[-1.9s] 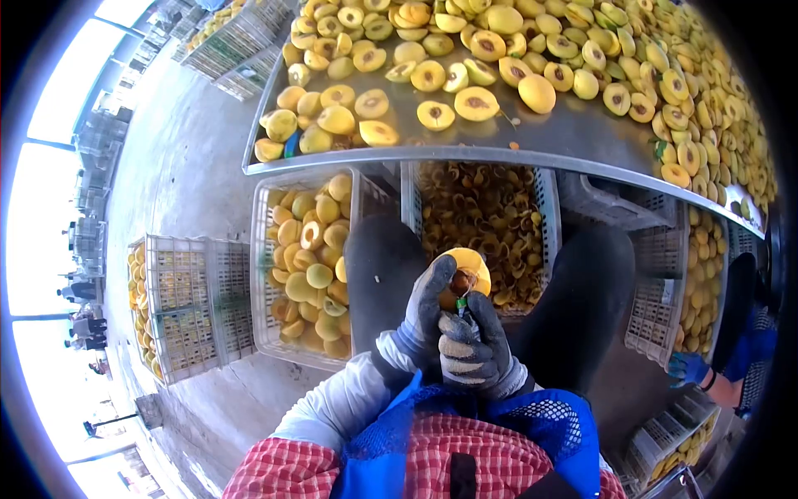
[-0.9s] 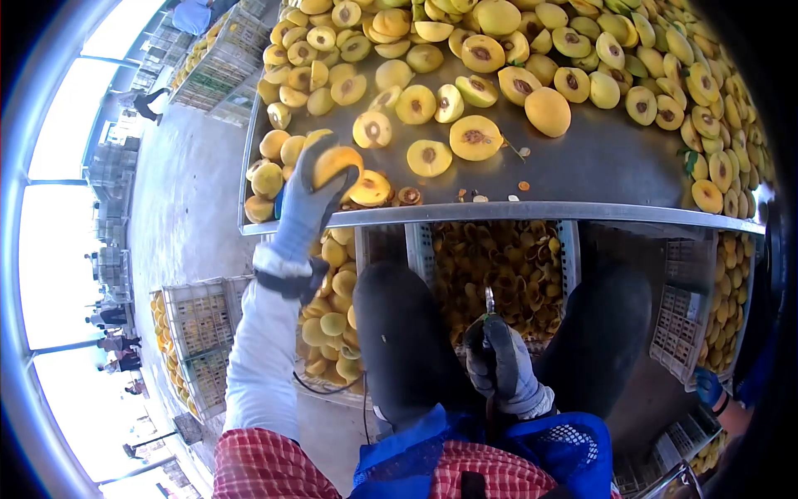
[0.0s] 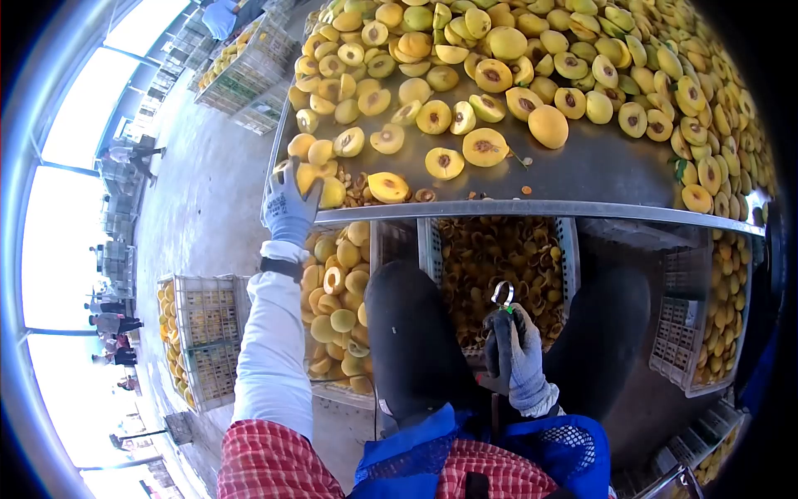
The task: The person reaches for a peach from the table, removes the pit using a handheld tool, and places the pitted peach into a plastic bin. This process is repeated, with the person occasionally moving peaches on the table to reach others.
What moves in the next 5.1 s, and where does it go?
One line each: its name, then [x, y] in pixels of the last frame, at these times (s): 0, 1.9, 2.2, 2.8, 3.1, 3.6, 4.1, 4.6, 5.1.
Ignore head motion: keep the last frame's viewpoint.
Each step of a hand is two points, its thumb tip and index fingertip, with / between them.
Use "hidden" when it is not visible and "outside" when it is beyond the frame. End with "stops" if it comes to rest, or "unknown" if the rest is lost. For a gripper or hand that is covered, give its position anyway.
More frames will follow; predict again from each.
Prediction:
green-collared metal pitting tool: [506, 308] [490, 357] [499, 330] [499, 294] [488, 292] [462, 338] [488, 342] [497, 295] [491, 311]
yellow peach half: [349, 141] [486, 327] hidden hidden hidden hidden hidden hidden hidden
yellow peach half: [388, 187] [388, 187] [388, 187] [402, 180] [463, 250] [470, 321] [325, 326] hidden hidden
yellow peach half: [444, 162] [444, 162] [444, 162] [444, 162] [444, 162] [444, 162] [444, 162] [456, 157] [479, 285]
left hand: [324, 185]/[301, 169] [456, 305]/[479, 304] [317, 334]/[305, 332] [408, 182]/[393, 172] [461, 245]/[449, 216] [456, 306]/[469, 291] [330, 323]/[313, 318] [469, 169]/[450, 137] [480, 268]/[490, 260]
right hand: [499, 317]/[494, 326] [504, 341]/[487, 385] [510, 324]/[489, 356] [507, 292]/[482, 318] [485, 306]/[481, 297] [463, 352]/[453, 356] [500, 337]/[471, 366] [501, 303]/[481, 307] [490, 324]/[492, 314]

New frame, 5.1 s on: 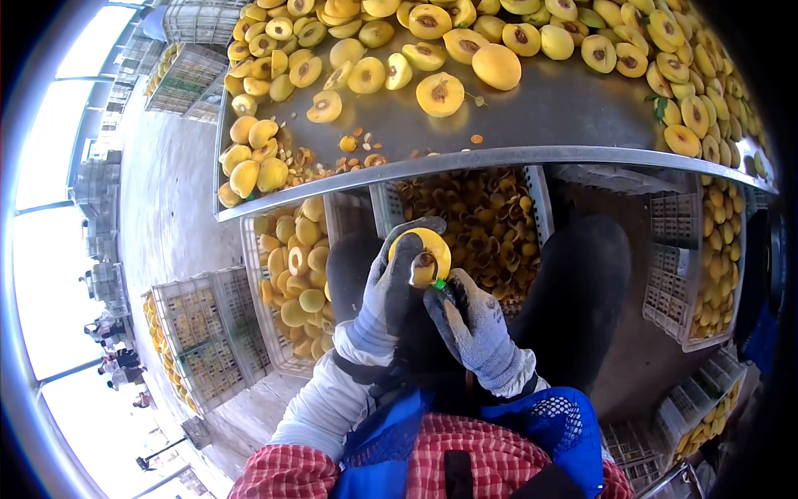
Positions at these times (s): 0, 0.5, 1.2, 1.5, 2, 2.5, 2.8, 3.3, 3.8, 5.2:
green-collared metal pitting tool: [439, 284] [441, 313] [425, 334] [410, 348] [413, 314] [449, 254] [436, 282] [427, 335] [393, 351] [483, 267]
yellow peach half: [421, 257] [427, 290] [421, 316] [391, 315] hidden hidden hidden hidden hidden hidden
yellow peach half: [324, 107] [324, 107] [324, 107] [324, 107] [324, 107] [397, 198] [419, 264] [431, 306] [399, 320] hidden
large yellow peach half: [440, 94] [440, 94] [440, 94] [440, 94] [440, 94] [440, 94] [440, 94] [440, 94] [440, 94] [468, 237]
left hand: [413, 240]/[431, 227] [404, 283]/[420, 260] [398, 312]/[417, 290] [352, 300]/[386, 297] [298, 182]/[288, 170] [400, 183]/[391, 166] [409, 251]/[425, 233] [413, 277]/[443, 277] [391, 308]/[405, 300] [461, 223]/[462, 194]
right hand: [438, 300]/[442, 287] [436, 331]/[436, 311] [424, 345]/[410, 352] [426, 334]/[407, 376] [432, 305]/[413, 344] [445, 265]/[436, 277] [432, 300]/[432, 284] [442, 321]/[415, 365] [409, 336]/[390, 381] [473, 279]/[464, 264]

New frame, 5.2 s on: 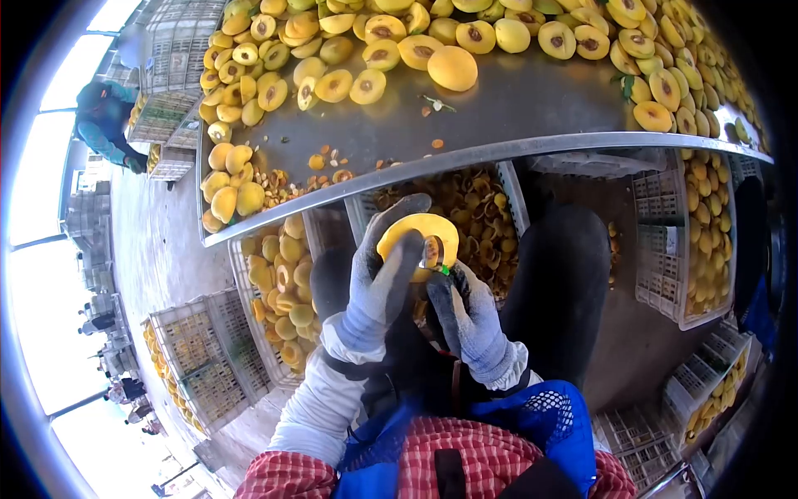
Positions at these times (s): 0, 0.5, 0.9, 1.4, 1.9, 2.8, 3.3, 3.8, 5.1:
green-collared metal pitting tool: [444, 269] [398, 325] [402, 322] [397, 299] [434, 253] [407, 323] [399, 322] [435, 265] [417, 320]
large yellow peach half: [419, 243] [395, 303] [306, 335] hidden hidden hidden hidden hidden hidden
yellow peach half: [333, 85] [333, 85] [333, 85] [333, 85] [342, 120] [416, 290] hidden hidden hidden
pale yellow peach half: [368, 86] [368, 86] [368, 86] [368, 86] [368, 86] [368, 86] [368, 86] [402, 108] [395, 297]
left hand: [410, 231]/[413, 202] [381, 290]/[396, 273] [279, 338]/[285, 326] [306, 159]/[289, 145] [356, 129]/[333, 110] [382, 271]/[413, 263] [282, 326]/[265, 319] [406, 113]/[393, 85] [377, 307]/[374, 276]
right hand: [434, 282]/[426, 268] [407, 337]/[386, 357] [419, 309]/[402, 353] [414, 291]/[396, 333] [435, 259]/[418, 281] [420, 312]/[407, 359] [414, 311]/[399, 356] [451, 261]/[426, 296] [408, 333]/[399, 325]

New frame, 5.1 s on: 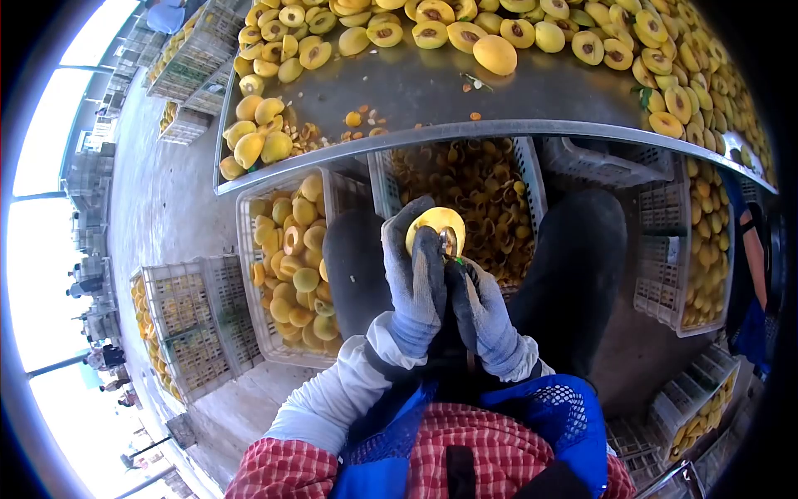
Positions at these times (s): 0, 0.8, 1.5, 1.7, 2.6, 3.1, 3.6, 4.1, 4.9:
green-collared metal pitting tool: [458, 261] [442, 280] [428, 292] [426, 310] [397, 298] [468, 228] [494, 212] [440, 271] [418, 280]
pale yellow peach half: [438, 235] [421, 265] [428, 276] [438, 283] hidden hidden hidden hidden hidden
large orange-yellow peach half: [495, 54] [495, 54] [495, 54] [495, 54] [495, 54] [507, 58] [465, 185] [433, 240] [249, 333]
left hand: [425, 235]/[421, 208] [403, 252]/[414, 236] [419, 257]/[440, 245] [416, 248]/[453, 262] [281, 277]/[265, 269] [507, 75]/[492, 35] [458, 154]/[462, 145] [423, 228]/[427, 208] [260, 335]/[247, 334]
right hand: [449, 272]/[435, 268] [435, 294]/[429, 278] [440, 297]/[422, 335] [443, 296]/[431, 347] [412, 289]/[397, 330] [478, 229]/[451, 263] [485, 221]/[473, 219] [437, 282]/[423, 288] [438, 269]/[406, 309]

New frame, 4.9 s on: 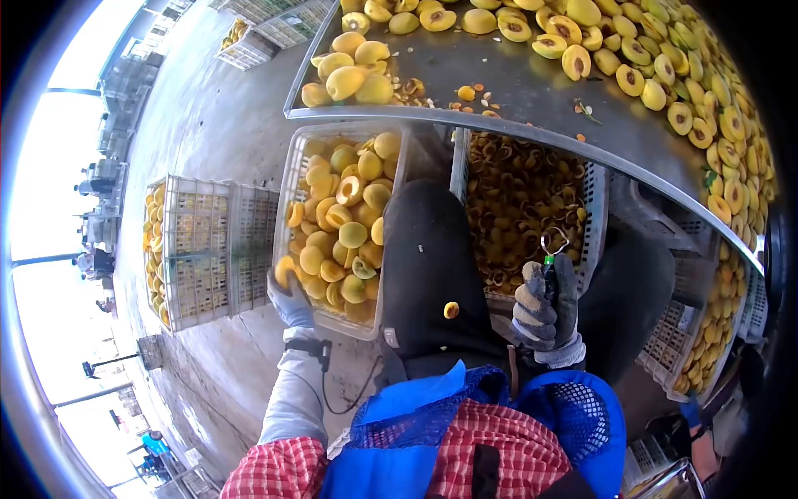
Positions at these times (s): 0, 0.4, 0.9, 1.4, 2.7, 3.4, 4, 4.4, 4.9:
green-collared metal pitting tool: [549, 259] [558, 242] [588, 217] [598, 224] [592, 226] [625, 223] [568, 254] [580, 268] [572, 246]
greenish-yellow peach half: [550, 46] [550, 46] [566, 53] [600, 196] hidden hidden hidden hidden hidden
yellow peach half: [576, 62] [576, 62] [576, 62] [576, 62] [576, 62] [607, 197] [564, 225] [565, 247] hidden
left hand: [300, 275]/[283, 269] [382, 163]/[373, 148] [572, 63]/[564, 41] [605, 165]/[605, 174] [621, 104]/[605, 83] [634, 186]/[627, 172] [589, 215]/[586, 203] [553, 218]/[568, 228] [345, 144]/[339, 141]
right hand: [562, 256]/[538, 283] [571, 241]/[545, 268] [593, 225]/[572, 234] [595, 228]/[586, 221] [600, 228]/[585, 252] [624, 223]/[611, 214] [563, 261]/[552, 257] [594, 258]/[579, 297] [584, 241]/[567, 271]

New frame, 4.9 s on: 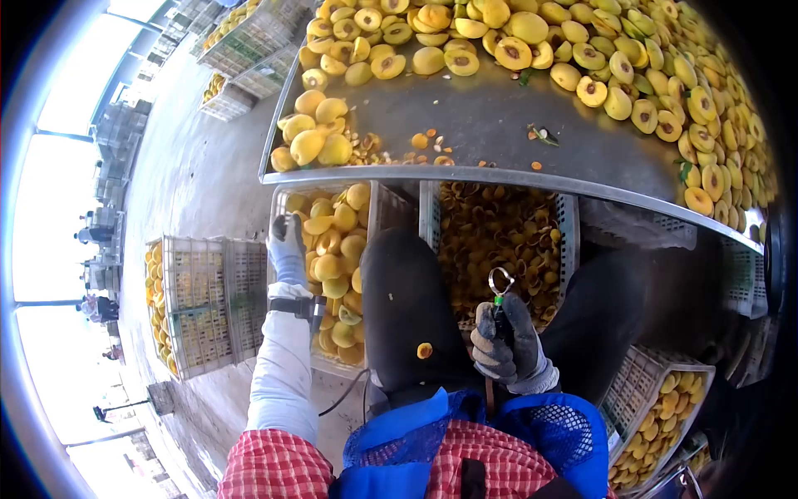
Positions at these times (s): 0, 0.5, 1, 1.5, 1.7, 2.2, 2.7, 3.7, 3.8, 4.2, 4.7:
green-collared metal pitting tool: [499, 301] [528, 254] [536, 257] [502, 298] [494, 316] [520, 292] [513, 251] [494, 286] [500, 286] [491, 296] [473, 314]
yellow peach half: [428, 60] [432, 55] [458, 140] [499, 271] [500, 283] hidden hidden hidden hidden hidden hidden
yellow peach half: [388, 65] [388, 65] [388, 65] [388, 65] [388, 65] [388, 65] [387, 52] [474, 256] [473, 259] [484, 273] [472, 285]
left hand: [294, 214]/[291, 210] [451, 74]/[435, 44] [446, 144]/[458, 126] [499, 256]/[504, 237] [483, 265]/[500, 264] [305, 223]/[290, 211] [402, 64]/[382, 45] [472, 235]/[479, 233] [470, 243]/[479, 239] [478, 264]/[484, 254] [482, 273]/[492, 261]
right hand: [515, 293]/[493, 329] [533, 259]/[509, 281] [535, 260]/[515, 281] [485, 316]/[477, 313] [507, 307]/[488, 351] [536, 284]/[512, 321] [520, 254]/[496, 278] [494, 296]/[497, 289] [492, 301]/[495, 295] [495, 308]/[478, 327] [491, 305]/[468, 342]

